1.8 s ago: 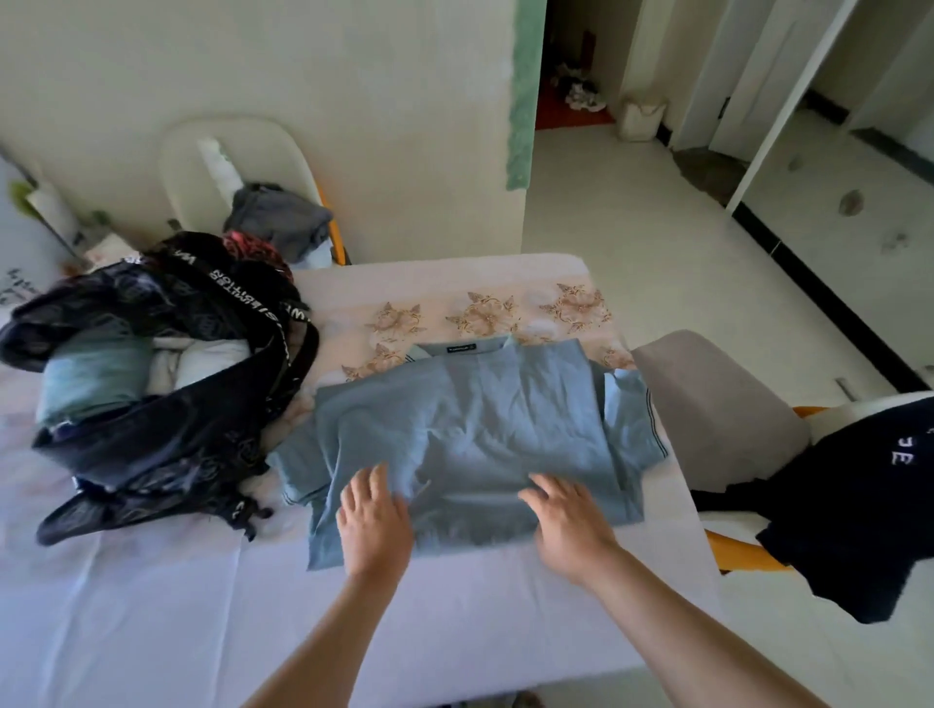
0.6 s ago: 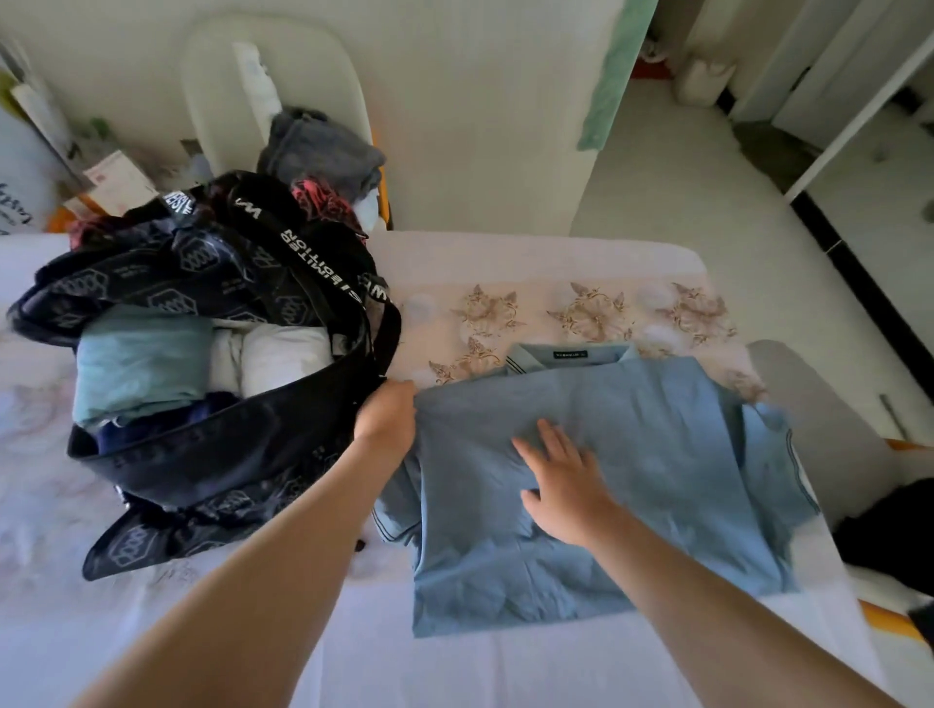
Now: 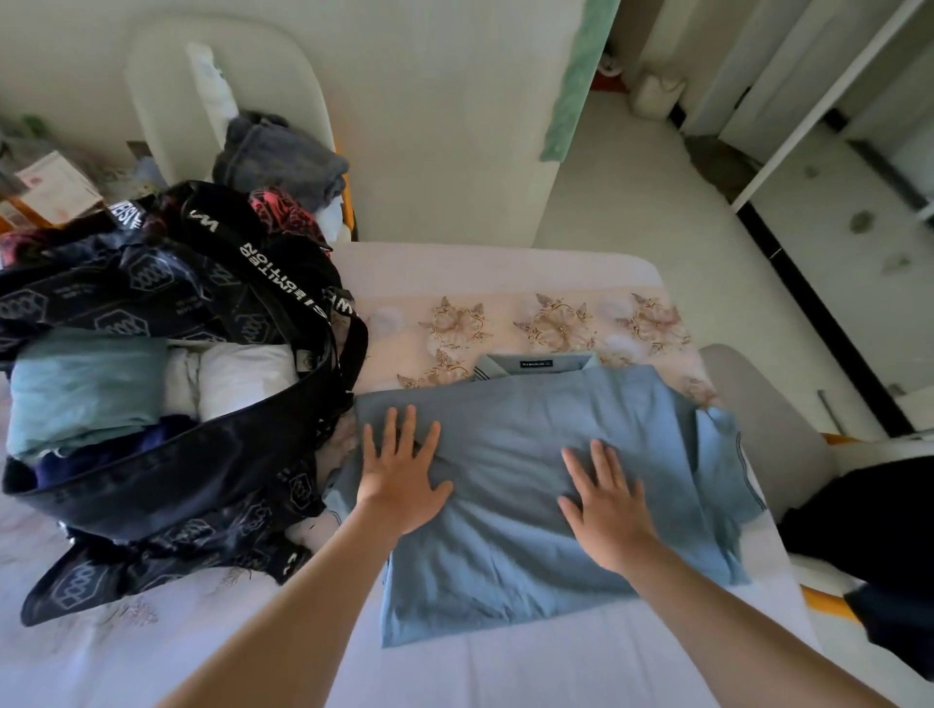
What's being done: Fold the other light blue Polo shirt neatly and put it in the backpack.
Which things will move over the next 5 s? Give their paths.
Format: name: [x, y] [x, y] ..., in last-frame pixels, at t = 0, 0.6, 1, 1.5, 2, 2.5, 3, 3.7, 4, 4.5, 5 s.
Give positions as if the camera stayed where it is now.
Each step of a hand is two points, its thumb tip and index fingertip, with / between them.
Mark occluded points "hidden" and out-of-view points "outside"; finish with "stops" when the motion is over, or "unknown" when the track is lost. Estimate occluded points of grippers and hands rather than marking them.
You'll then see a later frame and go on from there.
light blue polo shirt: [543, 489] [553, 478] [563, 475] [602, 484] [539, 481] [542, 466] [539, 490] [505, 493] [527, 496] [519, 483] [515, 488]
left hand: [448, 477]/[431, 417] [636, 448]/[639, 441] [728, 430]/[745, 398] [694, 408]/[732, 422] [643, 462]/[664, 451] [669, 429]/[707, 429] [607, 417]/[631, 418] [552, 418]/[544, 381] [597, 420]/[622, 386] [596, 444]/[598, 410] [608, 586]/[577, 502]
right hand: [564, 491]/[571, 449] [720, 483]/[709, 467] [745, 495]/[759, 480] [750, 479]/[765, 481] [677, 497]/[657, 486] [687, 485]/[689, 478] [672, 501]/[680, 501] [604, 515]/[588, 467] [593, 500]/[594, 448] [618, 535]/[605, 464] [608, 541]/[592, 505]

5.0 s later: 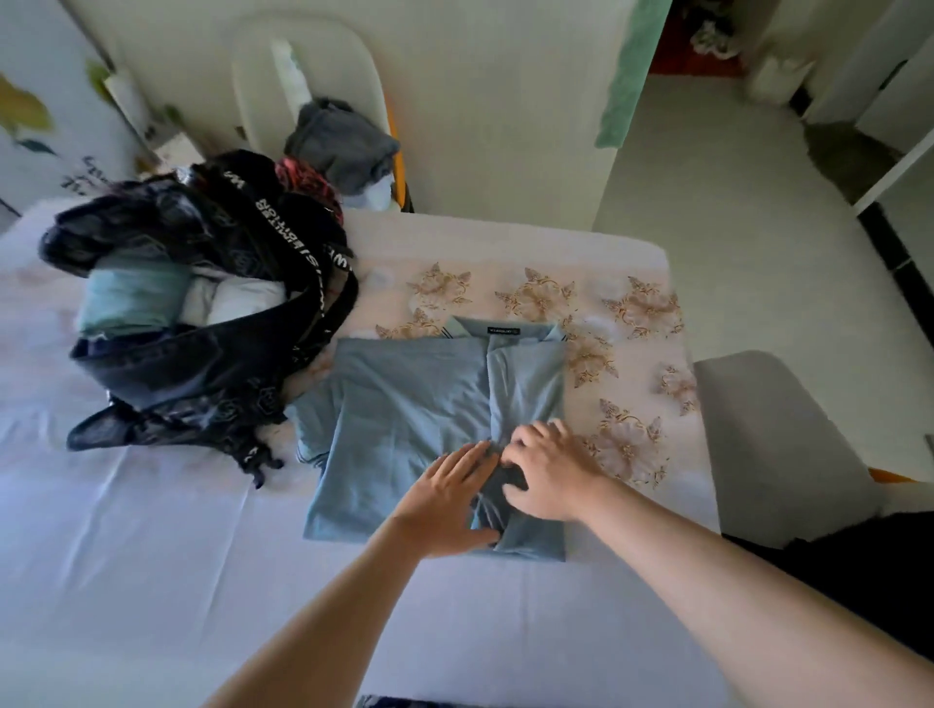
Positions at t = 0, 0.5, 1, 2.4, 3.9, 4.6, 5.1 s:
light blue polo shirt: [438, 431] [438, 428] [414, 427] [447, 439] [499, 440] [494, 438] [494, 434]
left hand: [495, 529]/[492, 453] [278, 434]/[283, 421] [320, 426]/[300, 404] [343, 456]/[341, 444] [476, 422]/[481, 426] [479, 400]/[481, 360] [475, 534]/[483, 462]
right hand: [503, 488]/[506, 458] [327, 396]/[301, 392] [336, 382]/[305, 393] [379, 388]/[337, 390] [527, 426]/[531, 406] [506, 398]/[532, 360] [512, 501]/[513, 446]

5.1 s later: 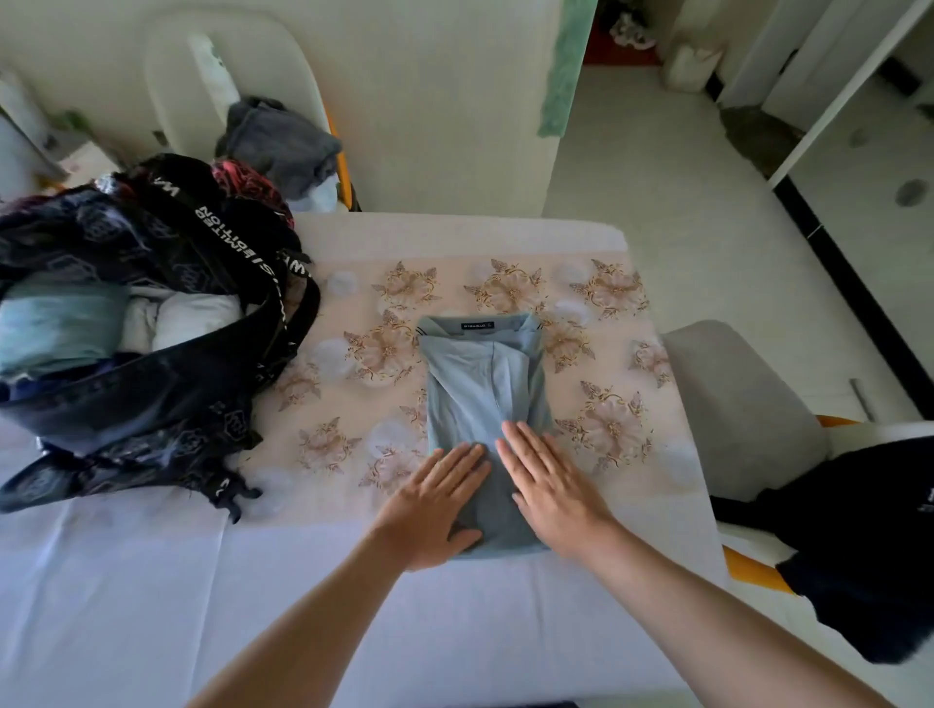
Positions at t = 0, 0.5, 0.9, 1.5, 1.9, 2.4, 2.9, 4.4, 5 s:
light blue polo shirt: [487, 431] [488, 421] [489, 430] [485, 417] [487, 416] [494, 409] [487, 406] [268, 375] [158, 379]
black patterned backpack: [146, 343] [146, 343] [146, 343] [146, 343] [146, 343] [146, 343] [146, 343] [146, 343] [116, 351]
left hand: [481, 535]/[480, 460] [469, 510]/[465, 504] [457, 451]/[466, 428] [515, 500]/[503, 428] [474, 481]/[464, 416] [449, 394]/[440, 410] [490, 401]/[473, 363] [178, 334]/[178, 288] [74, 272]/[118, 263]
right hand: [514, 495]/[507, 440] [546, 535]/[527, 503] [544, 447]/[553, 451] [520, 429]/[512, 401] [532, 464]/[517, 407] [537, 393]/[536, 375] [504, 396]/[500, 368] [263, 359]/[245, 317] [109, 337]/[134, 303]

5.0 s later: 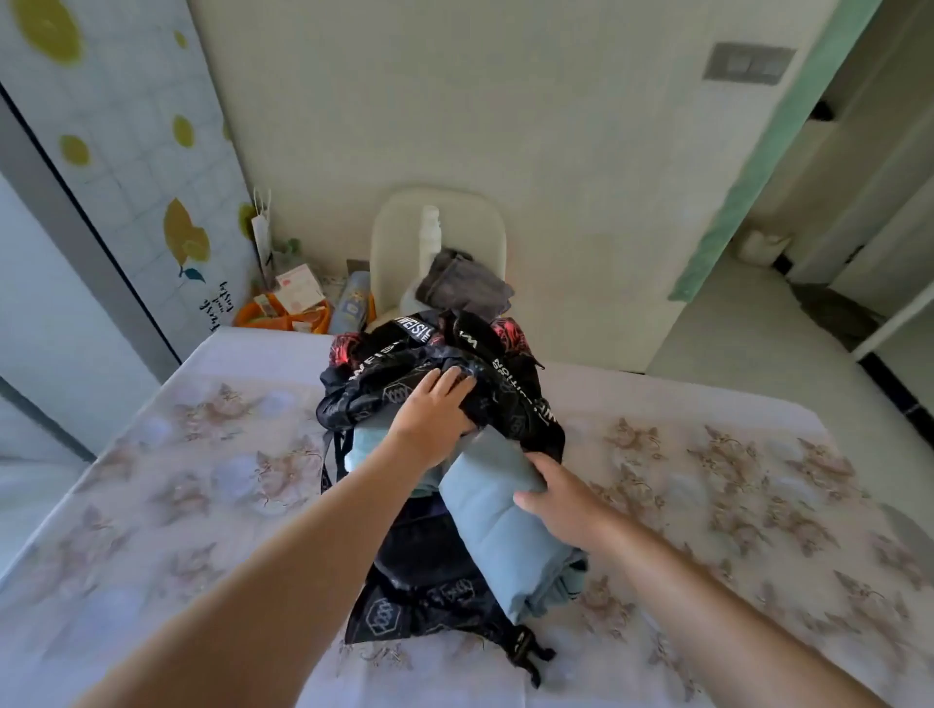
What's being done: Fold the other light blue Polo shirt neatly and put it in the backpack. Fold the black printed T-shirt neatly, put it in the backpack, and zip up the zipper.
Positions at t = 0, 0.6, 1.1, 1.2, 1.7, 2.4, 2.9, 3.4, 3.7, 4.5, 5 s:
light blue polo shirt: [504, 523] [481, 450] [478, 430] [472, 432] [454, 422] [483, 434] stops
black Superman T-shirt: outside outside outside outside outside outside outside outside outside outside [796, 561]
black patterned backpack: [435, 482] [441, 475] [450, 470] stops
left hand: [460, 420]/[479, 412] [431, 358]/[474, 347] [458, 345]/[483, 337] [457, 348]/[487, 339] [446, 363]/[458, 341] [502, 382]/[500, 357] outside outside outside outside [725, 544]/[721, 540]
right hand: [515, 489]/[511, 455] [500, 425]/[517, 400] [473, 474]/[479, 405] [475, 479]/[475, 399] [466, 423]/[458, 399] [544, 402]/[530, 379] outside outside outside outside [855, 585]/[891, 620]

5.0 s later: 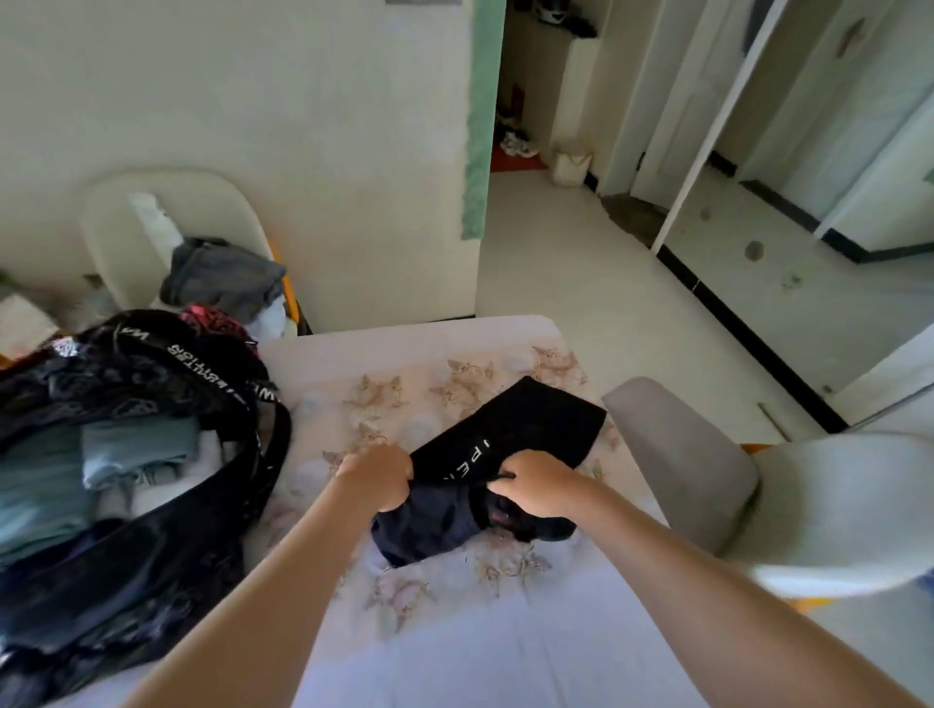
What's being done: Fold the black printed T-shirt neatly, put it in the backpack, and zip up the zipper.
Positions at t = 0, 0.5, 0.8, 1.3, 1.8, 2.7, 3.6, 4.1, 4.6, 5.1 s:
black Superman T-shirt: [489, 467] [457, 477] [461, 479] [449, 559] [412, 537] [433, 468] [430, 429] [411, 484] [403, 487] [399, 490]
left hand: [389, 481]/[404, 475] [349, 505]/[357, 508] [451, 517]/[445, 475] [354, 517]/[361, 476] [344, 479]/[357, 467] [398, 406]/[400, 356] [398, 473]/[423, 447] [345, 552]/[351, 545] [445, 537]/[440, 522] [424, 574]/[402, 519]
right hand: [493, 479]/[520, 499] [507, 458]/[486, 452] [504, 491]/[466, 455] [436, 506]/[423, 486] [462, 496]/[448, 494] [504, 374]/[497, 365] [508, 499]/[505, 491] [513, 457]/[496, 452] [481, 490]/[461, 466] [465, 498]/[452, 507]

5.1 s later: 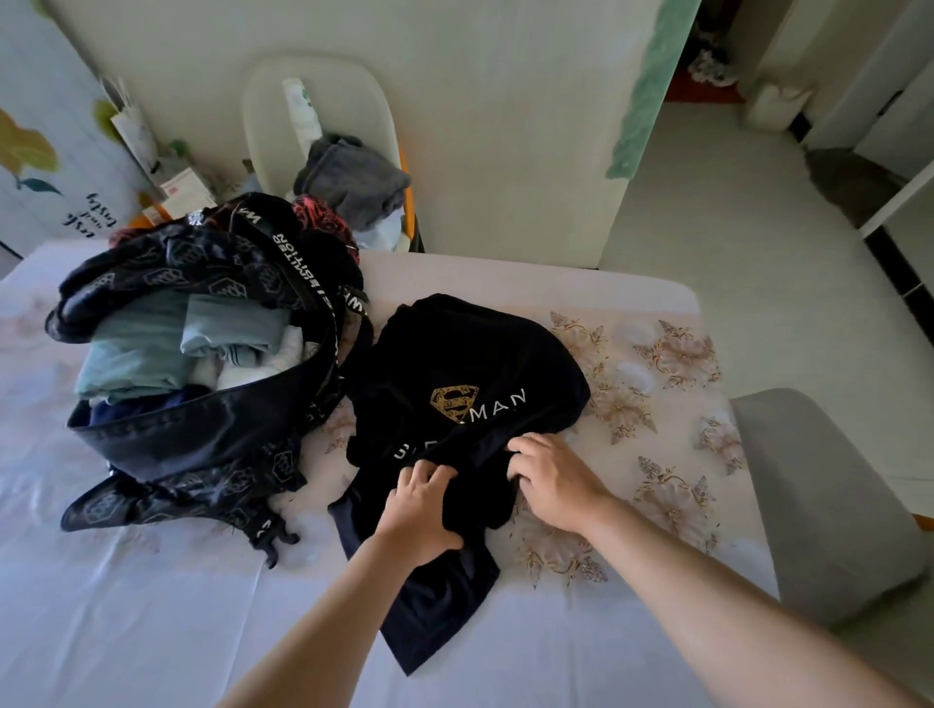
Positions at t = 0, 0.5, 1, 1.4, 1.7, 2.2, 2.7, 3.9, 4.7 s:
black Superman T-shirt: [455, 445] [487, 559] [476, 534] [484, 506] [479, 512] [482, 511] [487, 495] [503, 477] [502, 477]
left hand: [463, 536]/[456, 470] [481, 606]/[486, 592] [427, 449]/[414, 420] [452, 396]/[455, 346] [451, 389]/[482, 332] [496, 366]/[487, 371] [427, 390]/[431, 344] [471, 386]/[455, 358] [451, 487]/[446, 435]
right hand: [529, 472]/[512, 477] [626, 583]/[621, 595] [567, 501]/[554, 481] [568, 424]/[567, 417] [529, 466]/[504, 463] [577, 428]/[580, 433] [555, 427]/[534, 392] [561, 379]/[579, 356] [570, 519]/[595, 486]

